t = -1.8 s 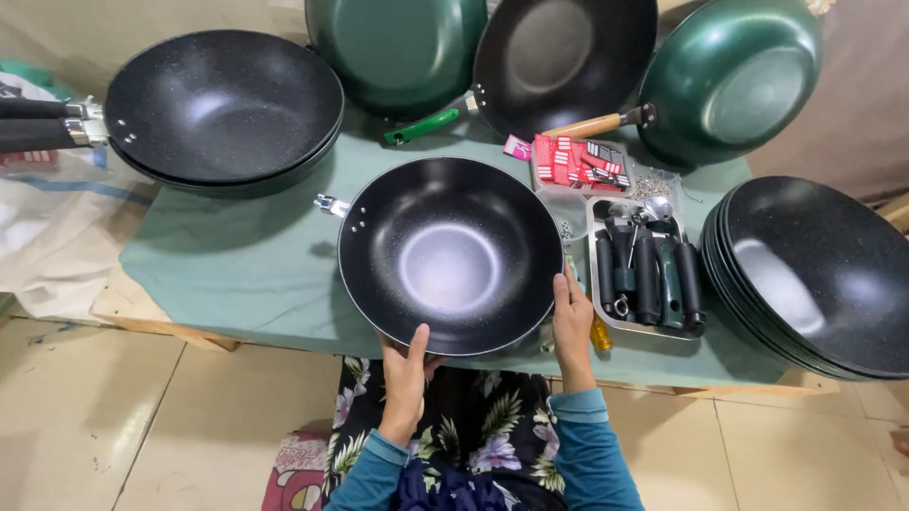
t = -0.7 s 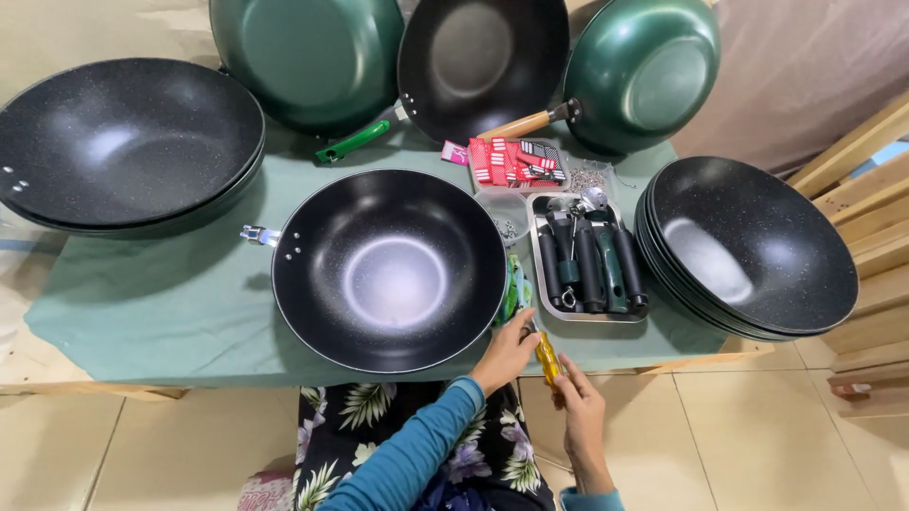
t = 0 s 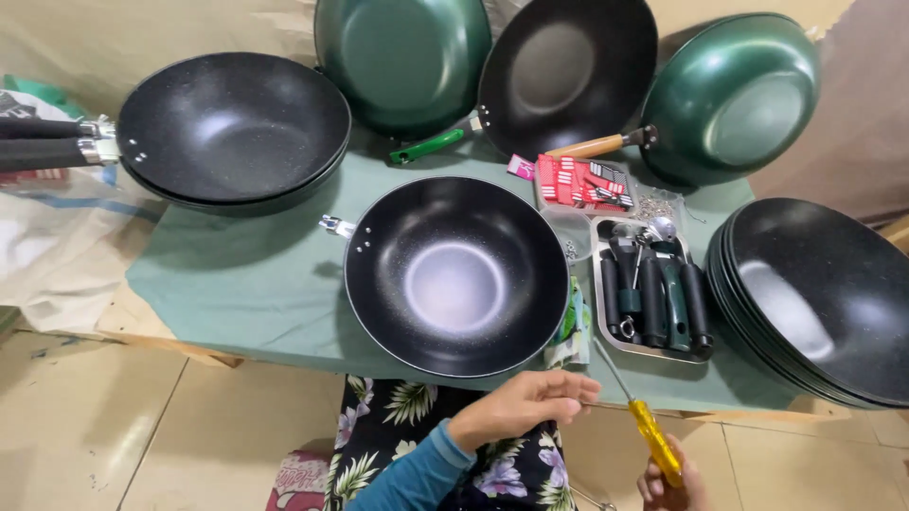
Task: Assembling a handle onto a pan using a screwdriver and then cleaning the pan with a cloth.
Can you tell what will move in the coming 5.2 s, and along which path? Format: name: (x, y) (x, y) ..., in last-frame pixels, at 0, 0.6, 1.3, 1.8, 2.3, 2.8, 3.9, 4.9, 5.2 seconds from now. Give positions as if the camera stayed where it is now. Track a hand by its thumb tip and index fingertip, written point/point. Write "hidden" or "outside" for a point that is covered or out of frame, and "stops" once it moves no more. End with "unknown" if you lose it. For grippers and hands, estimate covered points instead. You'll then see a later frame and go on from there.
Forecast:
yellow-handled screwdriver: (643, 420) (482, 280) (431, 243) (427, 248) (424, 247) (426, 247) (422, 237) stops
left hand: (573, 410)/(596, 388) (316, 260)/(318, 242) (354, 260)/(353, 255) (352, 258)/(349, 257) (349, 256)/(348, 253) (348, 255)/(347, 254) stops
right hand: (684, 451)/(666, 434) (522, 307)/(513, 283) (471, 249)/(460, 234) (468, 251)/(456, 238) (465, 253)/(454, 239) (468, 252)/(456, 240) (469, 242)/(465, 221) (475, 240)/(470, 219) (472, 234)/(466, 224)

